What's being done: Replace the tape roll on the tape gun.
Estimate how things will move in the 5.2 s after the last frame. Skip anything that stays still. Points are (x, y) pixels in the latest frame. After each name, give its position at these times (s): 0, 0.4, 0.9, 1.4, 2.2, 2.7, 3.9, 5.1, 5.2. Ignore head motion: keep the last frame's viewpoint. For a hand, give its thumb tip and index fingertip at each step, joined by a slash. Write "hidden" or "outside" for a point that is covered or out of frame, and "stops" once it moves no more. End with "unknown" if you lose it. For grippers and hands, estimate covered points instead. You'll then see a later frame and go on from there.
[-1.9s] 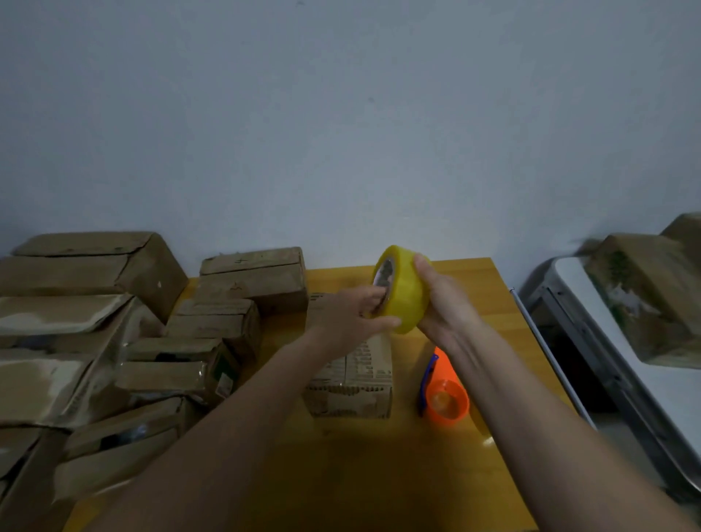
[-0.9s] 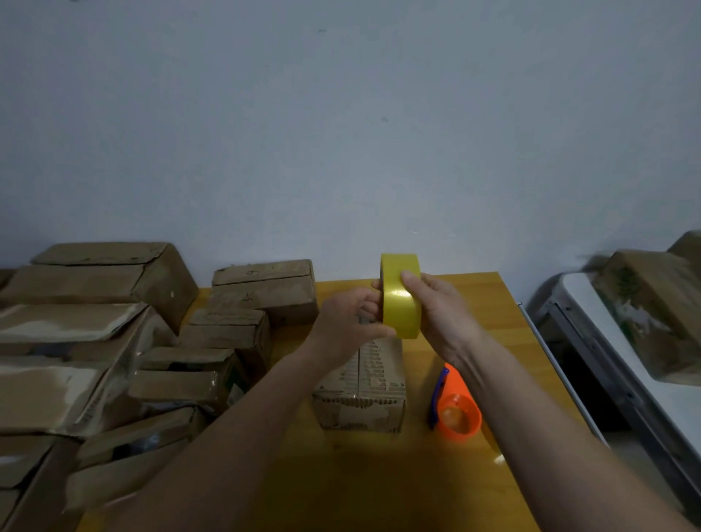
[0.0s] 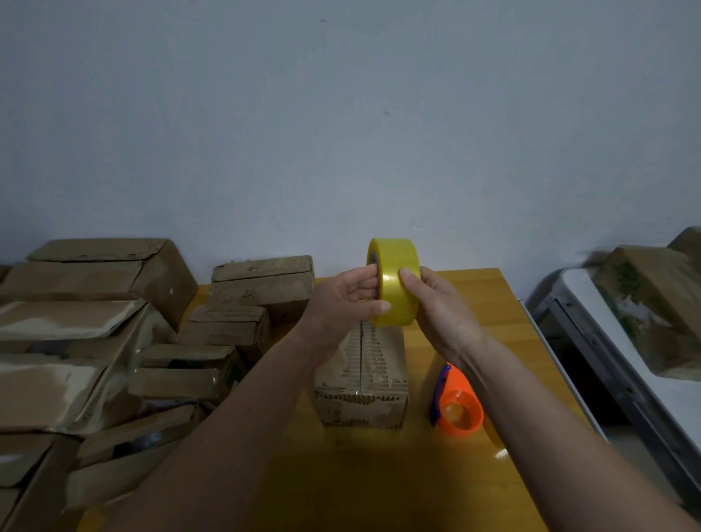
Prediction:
yellow packing tape roll: (393, 281) (381, 304) (382, 303) (384, 304) (382, 303) (381, 304) (393, 309) (409, 327) (410, 328)
left hand: (389, 310)/(379, 271) (369, 285)/(386, 274) (370, 297)/(376, 276) (372, 298)/(377, 271) (373, 299)/(374, 272) (374, 298)/(373, 272) (376, 296)/(380, 279) (402, 345)/(392, 293) (416, 355)/(402, 308)
right hand: (395, 269)/(385, 278) (378, 309)/(382, 289) (377, 312)/(373, 298) (374, 315)/(375, 296) (372, 315)/(373, 298) (387, 302)/(372, 292) (406, 294)/(381, 301) (413, 312)/(393, 311) (407, 314)/(402, 303)

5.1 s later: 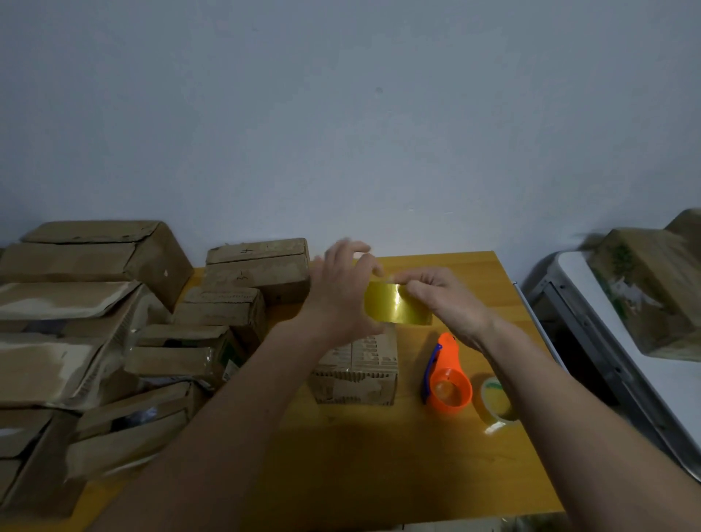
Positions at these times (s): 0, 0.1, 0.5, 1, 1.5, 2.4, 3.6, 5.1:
yellow packing tape roll: (396, 303) (397, 304) (402, 302) (405, 308) (401, 294) (371, 279) (382, 273) (382, 286)
left hand: (389, 321)/(381, 270) (402, 330)/(390, 286) (417, 324)/(388, 294) (423, 326)/(392, 293) (418, 316)/(386, 286) (394, 304)/(367, 273) (404, 295)/(371, 268) (372, 257)/(377, 271)
right hand: (399, 288)/(379, 287) (394, 290)/(389, 279) (397, 295)/(399, 283) (400, 298)/(403, 291) (424, 273)/(427, 263) (395, 273)/(392, 292) (414, 260)/(409, 270) (426, 262)/(429, 267)

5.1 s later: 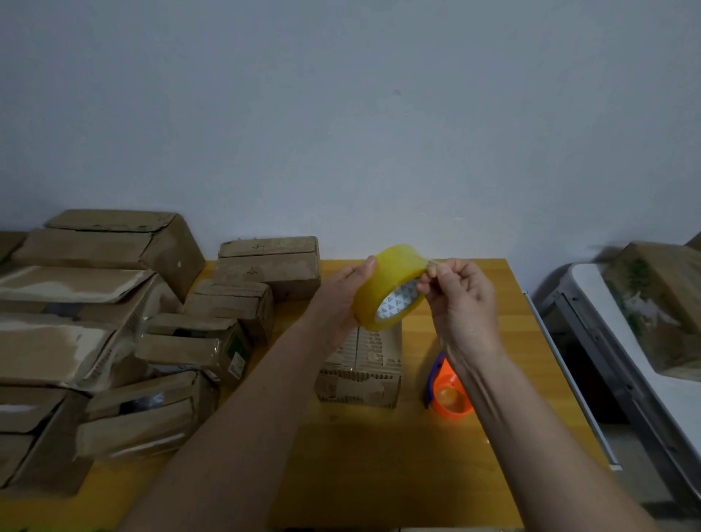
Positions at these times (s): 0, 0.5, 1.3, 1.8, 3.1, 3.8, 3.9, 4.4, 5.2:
yellow packing tape roll: (390, 287) (390, 276) (368, 285) (405, 317) (430, 305) (447, 324) (452, 320) (428, 320) (438, 312)
orange and blue tape gun: (448, 388) (448, 388) (448, 388) (448, 388) (455, 374) (490, 261) (497, 254) (488, 259) (504, 257)
left hand: (382, 257)/(385, 273) (386, 289)/(378, 243) (357, 289)/(359, 271) (405, 294)/(400, 270) (404, 252)/(418, 267) (452, 263)/(451, 268) (458, 277)/(454, 272) (458, 272)/(449, 269) (440, 274)/(449, 269)
right hand: (436, 265)/(438, 270) (415, 278)/(422, 271) (459, 263)/(480, 263) (414, 244)/(433, 236) (439, 376)/(445, 351) (522, 269)/(494, 250) (526, 264)/(496, 242) (487, 261)/(488, 257) (489, 275)/(501, 266)

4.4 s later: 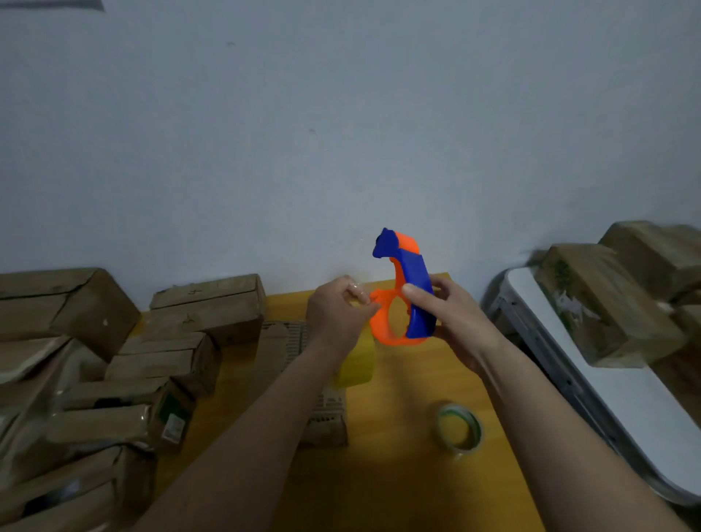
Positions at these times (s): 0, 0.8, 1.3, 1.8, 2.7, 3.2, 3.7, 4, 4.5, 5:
yellow packing tape roll: (354, 356) (363, 348) (363, 326) (359, 328) (357, 326) (350, 322) (356, 358) (347, 364) hidden hidden
orange and blue tape gun: (403, 289) (419, 284) (412, 302) (402, 301) (375, 288) (359, 305) (379, 332) (371, 343) (376, 349) (390, 345)
left hand: (380, 303)/(368, 303) (361, 309)/(369, 302) (350, 273)/(358, 268) (341, 257)/(349, 253) (323, 252)/(331, 246) (320, 266)/(329, 260) (360, 278)/(365, 277) (359, 284)/(370, 283) (362, 264)/(366, 270) (372, 247)/(383, 267)
right hand: (398, 293)/(404, 286) (405, 305)/(418, 293) (394, 328)/(411, 310) (384, 325)/(401, 302) (360, 312)/(376, 294) (337, 334)/(369, 277) (367, 310)/(352, 329) (352, 357)/(349, 349) (360, 377)/(362, 348) (374, 359)/(380, 348)

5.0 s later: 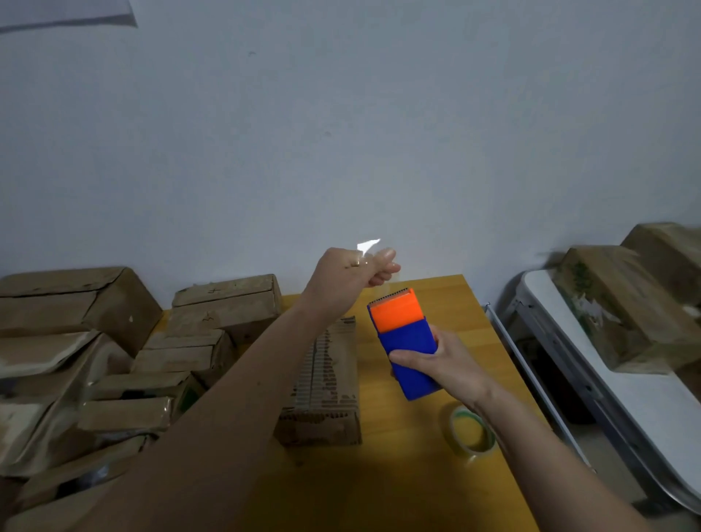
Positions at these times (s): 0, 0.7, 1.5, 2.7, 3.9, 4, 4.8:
yellow packing tape roll: hidden hidden (418, 297) hidden hidden hidden (394, 424)
orange and blue tape gun: (404, 342) (414, 333) (423, 326) (406, 347) (397, 353) (394, 350) (383, 369)
left hand: (387, 246)/(398, 266) (402, 287)/(398, 272) (398, 327)/(415, 311) (372, 324)/(387, 288) (390, 337)/(382, 310) (389, 338)/(382, 312) (364, 337)/(365, 329)
right hand: (389, 356)/(394, 346) (393, 346)/(403, 329) (396, 352)/(409, 318) (387, 337)/(407, 293) (382, 369)/(402, 306) (383, 369)/(410, 309) (369, 372)/(386, 376)

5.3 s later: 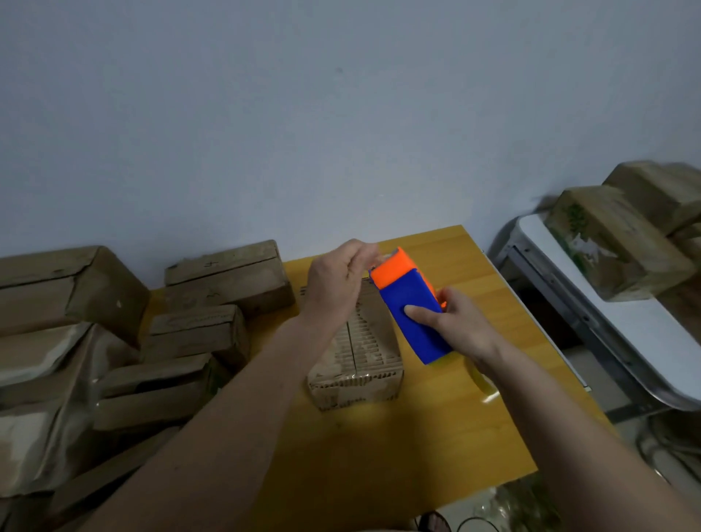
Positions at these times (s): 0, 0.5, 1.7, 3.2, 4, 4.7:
yellow packing tape roll: (464, 374) (470, 371) (480, 369) hidden (444, 343) (454, 313)
orange and blue tape gun: (412, 306) (422, 332) (416, 368) (480, 395) (474, 367) (486, 322)
left hand: (375, 249)/(373, 257) (344, 268)/(342, 274) (266, 371)/(287, 379) (410, 372)/(428, 377) (423, 333)/(426, 316) (447, 301)/(449, 306)
right hand: (403, 307)/(421, 307) (410, 334)/(426, 329) (396, 370)/(416, 367) (490, 403)/(486, 398) (501, 401)/(486, 376) (473, 366)/(483, 297)

